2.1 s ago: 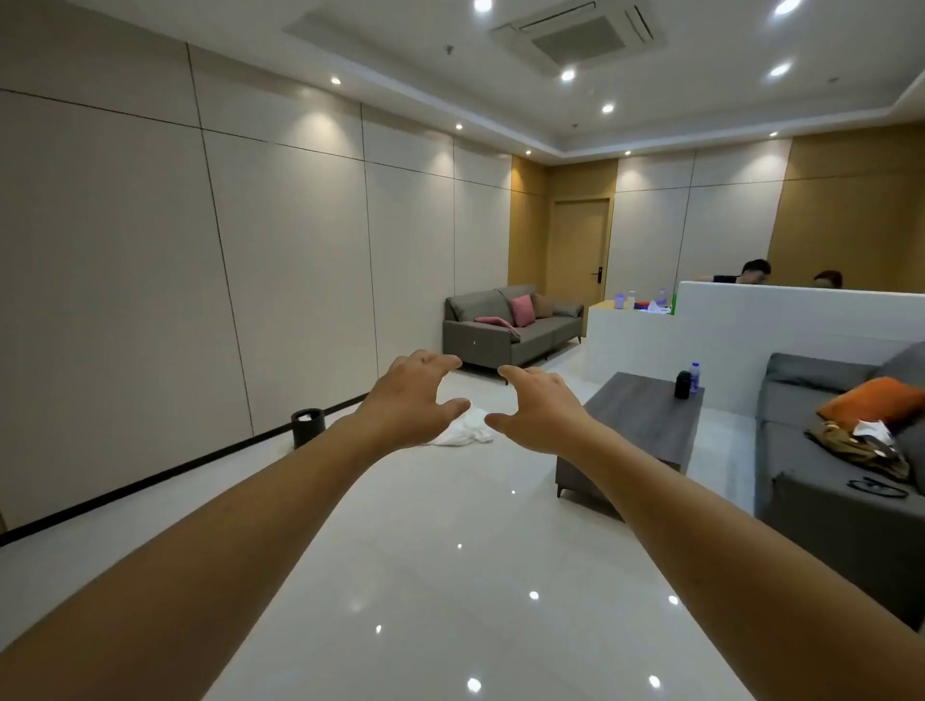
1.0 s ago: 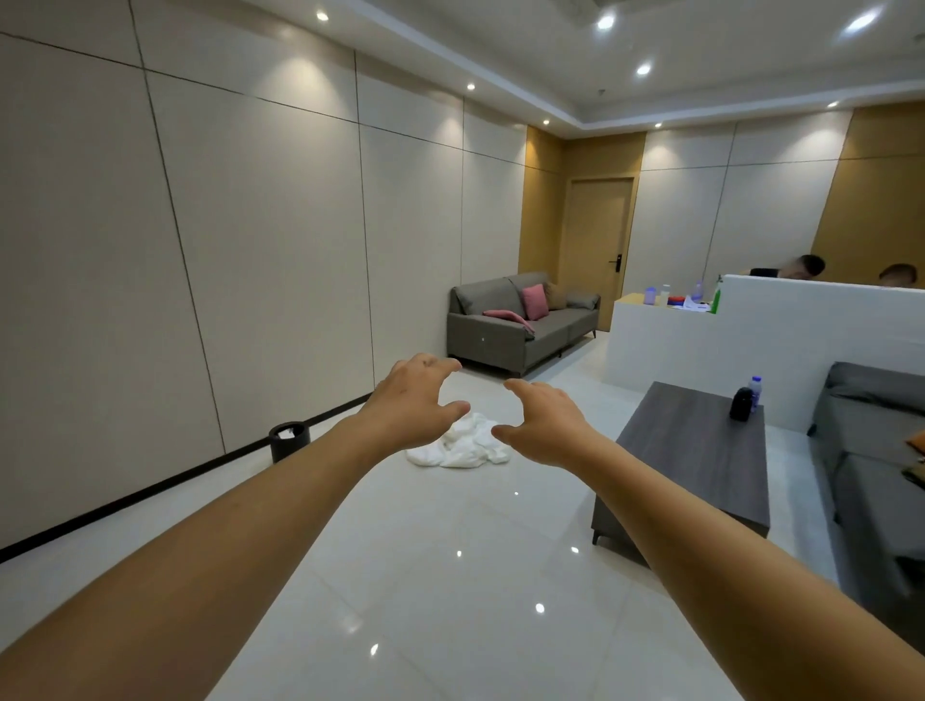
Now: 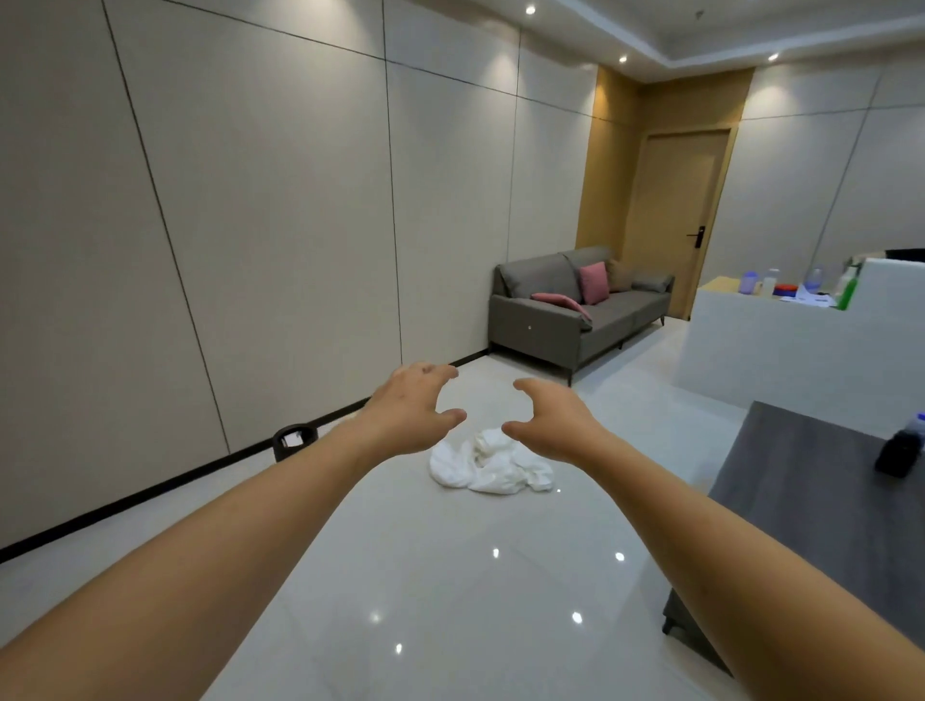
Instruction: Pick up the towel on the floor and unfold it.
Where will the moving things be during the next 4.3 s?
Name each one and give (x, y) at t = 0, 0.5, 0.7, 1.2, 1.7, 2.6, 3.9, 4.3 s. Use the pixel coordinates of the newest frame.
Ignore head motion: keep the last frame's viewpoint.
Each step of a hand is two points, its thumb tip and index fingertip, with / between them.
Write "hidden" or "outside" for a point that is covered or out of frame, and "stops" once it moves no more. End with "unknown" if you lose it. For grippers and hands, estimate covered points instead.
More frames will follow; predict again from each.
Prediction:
white towel: hidden hidden hidden hidden hidden (518, 402) (525, 352) (527, 303)
left hand: (463, 407)/(454, 366) (467, 388)/(461, 368) (468, 366)/(464, 352) (481, 378)/(476, 372) (485, 389)/(477, 389) (490, 411)/(486, 416) (524, 355)/(523, 355) (541, 285)/(537, 291)
right hand: (506, 424)/(518, 380) (504, 403)/(512, 381) (506, 385)/(514, 369) (507, 390)/(514, 383) (512, 398)/(518, 401) (517, 418)/(521, 424) (525, 351)/(524, 352) (541, 281)/(545, 291)

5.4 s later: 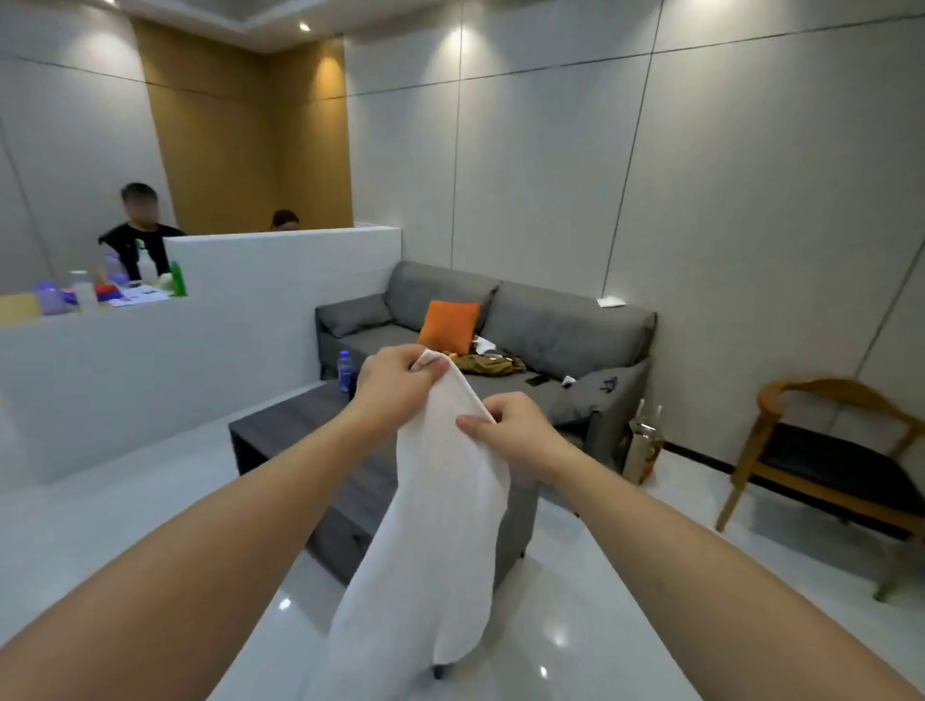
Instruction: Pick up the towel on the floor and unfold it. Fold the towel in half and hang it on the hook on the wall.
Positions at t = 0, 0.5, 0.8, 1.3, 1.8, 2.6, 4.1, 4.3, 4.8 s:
white towel: (431, 535) (629, 508) (576, 429) (431, 303) (437, 343) (465, 424) (451, 399) (471, 430) (466, 454)
left hand: (440, 358)/(447, 373) (561, 339)/(563, 357) (500, 311)/(506, 318) (374, 221)/(375, 230) (380, 329)/(384, 335) (407, 434)/(414, 437) (430, 428)/(430, 434) (448, 456)/(449, 463) (414, 464)/(419, 468)
right hand: (459, 417)/(471, 439) (678, 420)/(685, 435) (617, 361)/(624, 370) (490, 238)/(491, 244) (480, 320)/(474, 320) (485, 396)/(485, 400) (497, 391)/(494, 397) (511, 414)/(512, 418) (478, 422)/(479, 425)

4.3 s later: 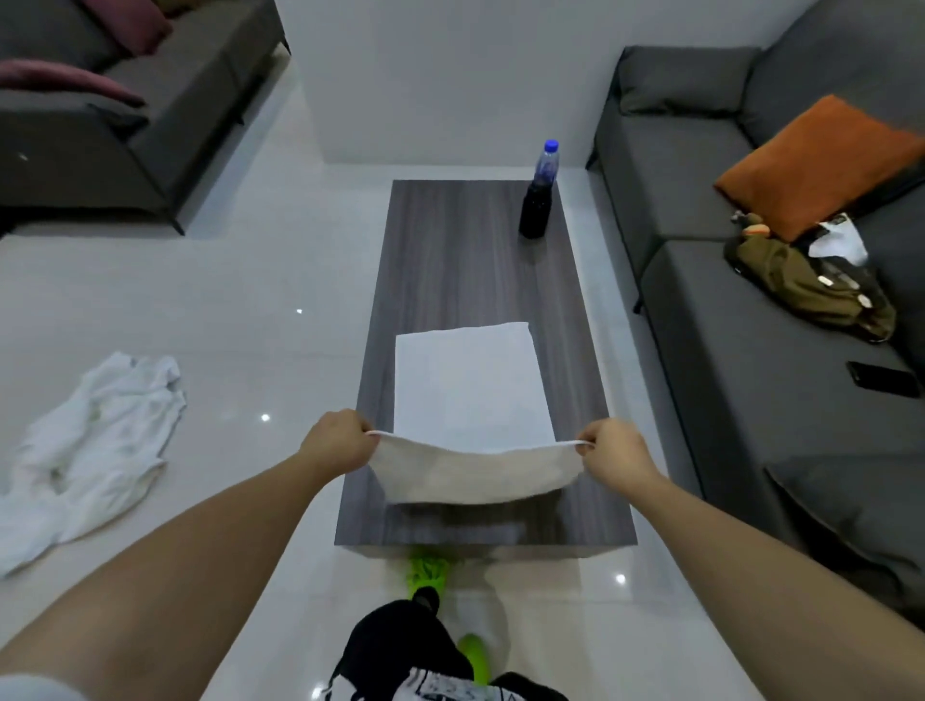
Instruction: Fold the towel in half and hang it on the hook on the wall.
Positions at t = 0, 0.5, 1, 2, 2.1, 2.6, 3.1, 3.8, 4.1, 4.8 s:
white towel: (470, 419) (467, 434) (465, 420) (464, 440) (461, 439) (84, 332) outside hidden hidden hidden
left hand: (368, 434)/(370, 443) (372, 391)/(375, 401) (392, 404)/(390, 408) (416, 448)/(414, 447) (390, 394)/(388, 396) outside unknown
right hand: (586, 450)/(579, 457) (552, 398)/(547, 405) (523, 398)/(529, 396) (527, 446)/(519, 436) (515, 392)/(508, 387) (123, 172)/(128, 184) unknown

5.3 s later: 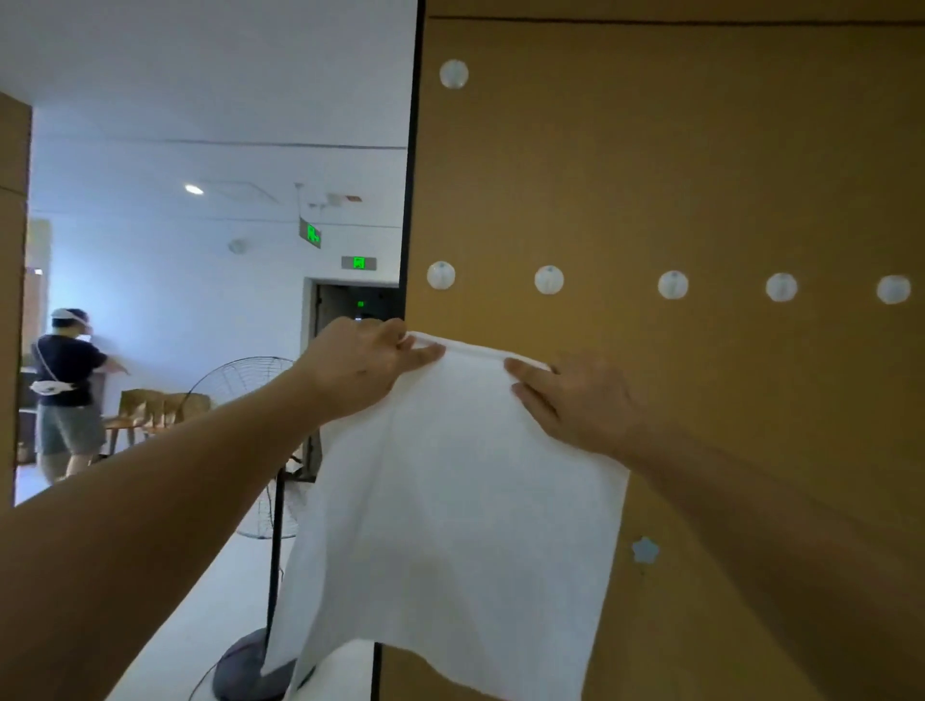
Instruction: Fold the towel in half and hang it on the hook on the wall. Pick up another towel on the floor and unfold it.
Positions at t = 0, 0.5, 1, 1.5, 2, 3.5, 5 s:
white towel: (462, 520) (450, 391) (427, 389) (437, 417) (425, 420) hidden hidden
left hand: (398, 358)/(442, 336) (402, 292)/(423, 269) (407, 292)/(420, 274) (432, 308)/(437, 305) (421, 366)/(420, 374) unknown
right hand: (524, 392)/(515, 369) (480, 293)/(469, 276) (459, 284)/(456, 268) (441, 299)/(442, 314) (448, 346)/(442, 344) unknown

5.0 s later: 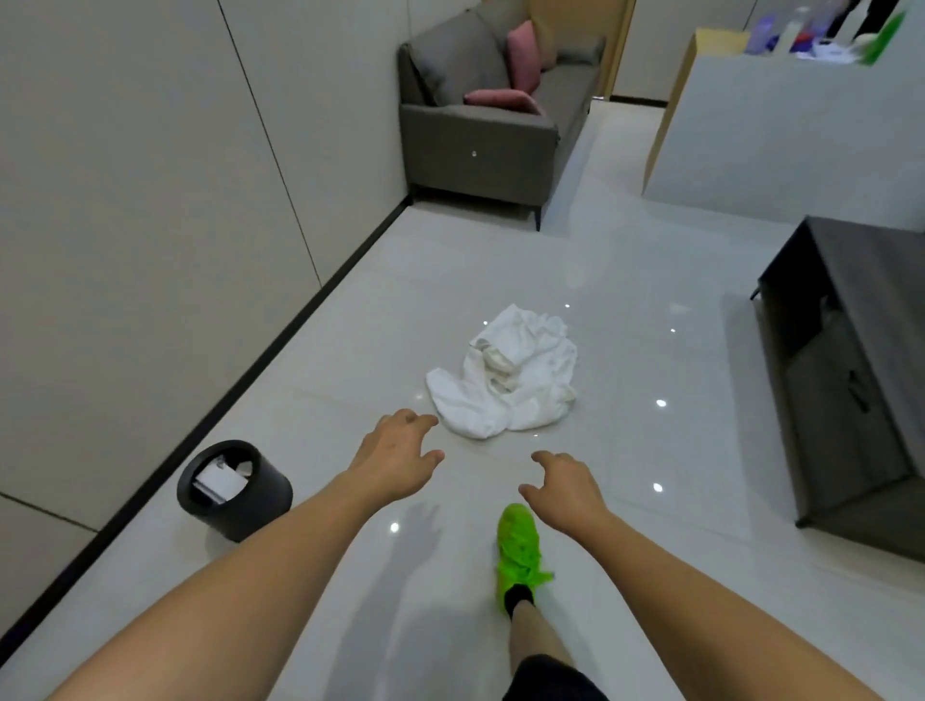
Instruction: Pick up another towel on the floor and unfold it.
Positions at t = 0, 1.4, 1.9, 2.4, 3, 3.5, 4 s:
white towel: hidden (524, 391) (509, 373) (561, 249) (823, 159) outside outside
left hand: (441, 448)/(432, 414) (468, 398)/(467, 394) (477, 383)/(478, 379) (558, 222)/(566, 211) (915, 24)/(921, 25) outside outside
right hand: (521, 485)/(536, 453) (497, 403)/(506, 398) (496, 377)/(496, 383) (584, 201)/(583, 208) (913, 121)/(919, 127) outside outside

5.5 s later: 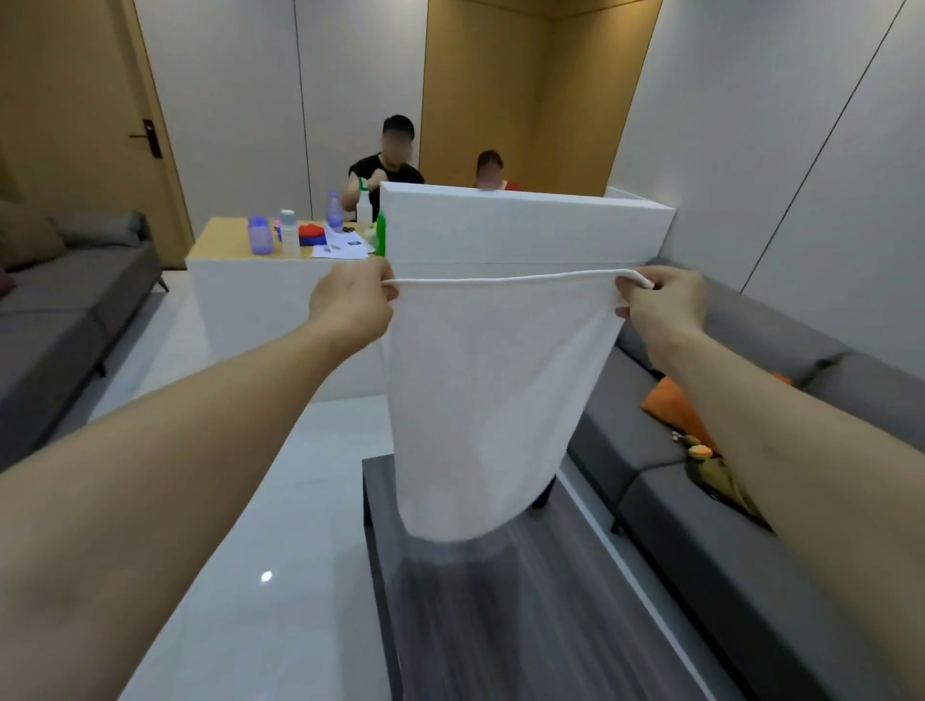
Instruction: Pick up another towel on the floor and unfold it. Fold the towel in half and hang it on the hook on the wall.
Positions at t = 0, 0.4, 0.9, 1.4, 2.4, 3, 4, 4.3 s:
white towel: (484, 397) (530, 416) (604, 614) outside outside outside hidden hidden
left hand: (380, 287)/(387, 292) (418, 372)/(427, 377) outside outside outside outside unknown
right hand: (618, 277)/(615, 279) (649, 385)/(636, 376) (715, 651)/(698, 649) outside outside outside unknown

